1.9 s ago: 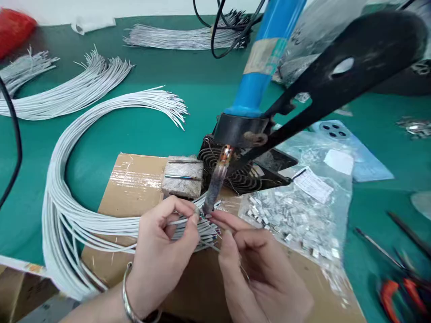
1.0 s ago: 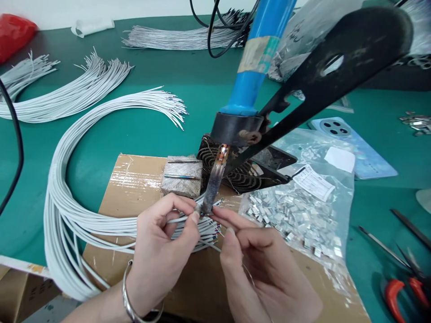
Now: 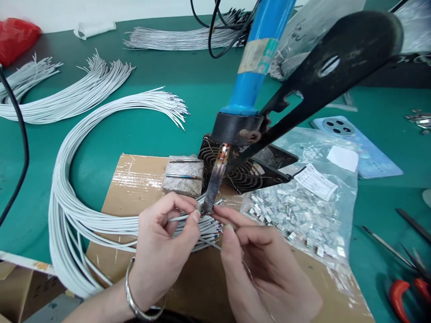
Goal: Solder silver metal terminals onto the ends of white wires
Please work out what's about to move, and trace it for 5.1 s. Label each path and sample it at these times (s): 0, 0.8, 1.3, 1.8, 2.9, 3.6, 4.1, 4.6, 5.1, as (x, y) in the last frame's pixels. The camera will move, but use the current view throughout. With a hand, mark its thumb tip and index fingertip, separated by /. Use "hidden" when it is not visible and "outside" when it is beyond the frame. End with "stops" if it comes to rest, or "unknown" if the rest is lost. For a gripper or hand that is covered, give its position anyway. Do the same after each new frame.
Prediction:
thin solder wire: (246, 267) (247, 273) (249, 278) (248, 277) (248, 279) (247, 277) stops

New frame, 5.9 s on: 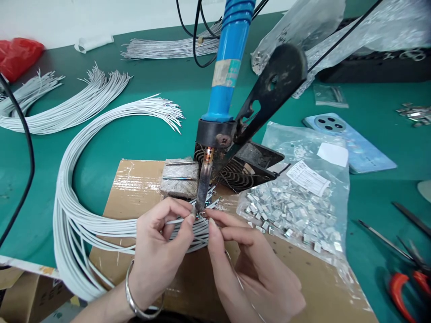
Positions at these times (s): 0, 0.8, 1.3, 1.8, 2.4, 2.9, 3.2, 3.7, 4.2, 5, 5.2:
white wire: (174, 222) (173, 222) (173, 222) (173, 221) (173, 222) (177, 230) (177, 232) (176, 226) stops
left hand: (196, 216)/(193, 223) (194, 215)/(193, 223) (194, 215)/(194, 223) (194, 215)/(193, 223) (192, 216)/(192, 225) (189, 225)/(197, 233) (188, 227)/(197, 233) (188, 219)/(196, 226) (189, 218)/(197, 225) (188, 219)/(195, 227) (188, 217)/(193, 229)
right hand: (213, 225)/(213, 237) (212, 224)/(211, 234) (213, 221)/(212, 232) (213, 222)/(210, 233) (211, 227)/(211, 239) (210, 231)/(212, 241) (208, 232)/(210, 239) (208, 227)/(210, 231) (208, 228)/(211, 229) (212, 227)/(211, 235) (211, 227)/(210, 234)

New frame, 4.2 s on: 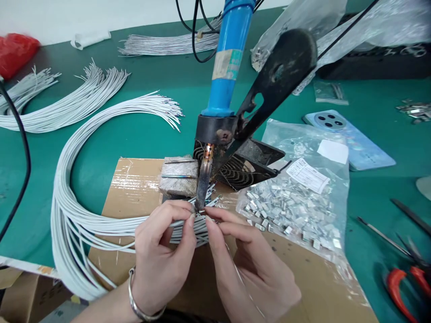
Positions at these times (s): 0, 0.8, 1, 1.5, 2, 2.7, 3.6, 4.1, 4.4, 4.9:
white wire: (176, 224) (175, 224) (174, 223) (172, 229) (198, 292) stops
white wire: hidden hidden hidden hidden hidden (183, 300) (169, 276) (170, 281) (176, 284) (174, 277)
thin solder wire: (236, 267) (236, 269) (236, 269) (242, 265) (271, 278) (305, 294) (259, 321) (252, 318) (268, 312) (272, 315)
silver metal terminal: (199, 213) (198, 212) (198, 213) (196, 220) (215, 306) stops
silver metal terminal: hidden hidden hidden hidden hidden (245, 222) (203, 273) (199, 276) (218, 272) (224, 275)
left hand: (188, 216)/(196, 223) (188, 217)/(194, 226) (188, 215)/(192, 227) (190, 223)/(189, 233) (170, 262)/(179, 254) (202, 293)/(196, 311) (197, 265)/(184, 273) (199, 274)/(188, 288) (200, 278)/(201, 293) (195, 262)/(186, 277)
right hand: (207, 227)/(211, 228) (211, 225)/(211, 233) (210, 225)/(209, 232) (252, 225)/(253, 227) (378, 288)/(312, 274) (251, 228)/(249, 232) (204, 265)/(197, 266) (199, 271)/(191, 265) (217, 260)/(210, 256) (223, 267)/(218, 268)

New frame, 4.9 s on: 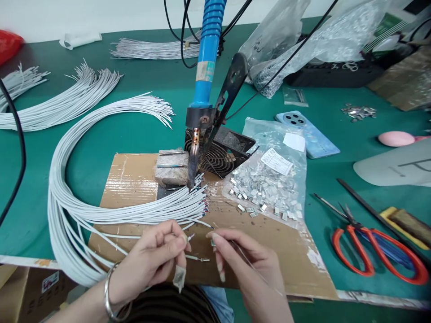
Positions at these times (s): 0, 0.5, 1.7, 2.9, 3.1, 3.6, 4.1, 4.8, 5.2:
thin solder wire: (249, 263) (229, 268) (236, 279) (236, 269) (231, 271) (236, 275) (253, 258) (239, 274) (233, 268)
silver metal terminal: (213, 241) (191, 239) (193, 259) (198, 247) (196, 245) (195, 237) (213, 232) (195, 235) (194, 236)
left hand: (190, 232)/(182, 247) (192, 235)/(181, 250) (192, 251)/(182, 263) (189, 242)/(185, 254) (188, 241)/(189, 255) (193, 234)/(190, 241) (194, 235)/(188, 241) (195, 232)/(186, 238) (192, 229)/(185, 239)
right hand: (212, 235)/(208, 238) (189, 241)/(186, 235) (197, 260)/(190, 262) (198, 242)/(192, 245) (196, 239)/(185, 242) (204, 248)/(190, 243) (216, 227)/(212, 229) (204, 243)/(196, 235) (197, 241)/(192, 233)

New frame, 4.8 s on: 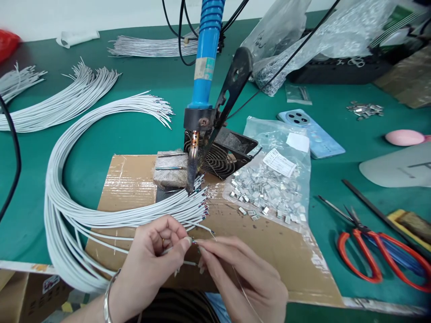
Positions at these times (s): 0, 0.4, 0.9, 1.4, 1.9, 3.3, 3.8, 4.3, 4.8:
white wire: (170, 251) (168, 252) (170, 255) (171, 256) (169, 252) (170, 235) (166, 217) (167, 208) (167, 206)
thin solder wire: (240, 285) (234, 278) (233, 279) (213, 255) (254, 273) (224, 235) (221, 248) (228, 242) (229, 240)
silver metal terminal: (195, 241) (193, 243) (194, 255) (195, 246) (210, 239) (193, 227) (186, 206) (188, 197) (188, 195)
left hand: (194, 238)/(185, 244) (191, 234)/(184, 245) (196, 239)/(189, 250) (198, 237)/(186, 253) (192, 236)/(183, 245) (189, 226)/(185, 235) (184, 208)/(180, 216) (185, 200)/(181, 204) (186, 197)/(183, 201)
right hand: (204, 250)/(195, 243) (196, 248)/(191, 239) (196, 243)/(187, 243) (204, 257)/(192, 249) (215, 237)/(213, 235) (230, 230)/(218, 213) (209, 221)/(207, 233) (210, 209)/(211, 225) (211, 206)/(211, 222)

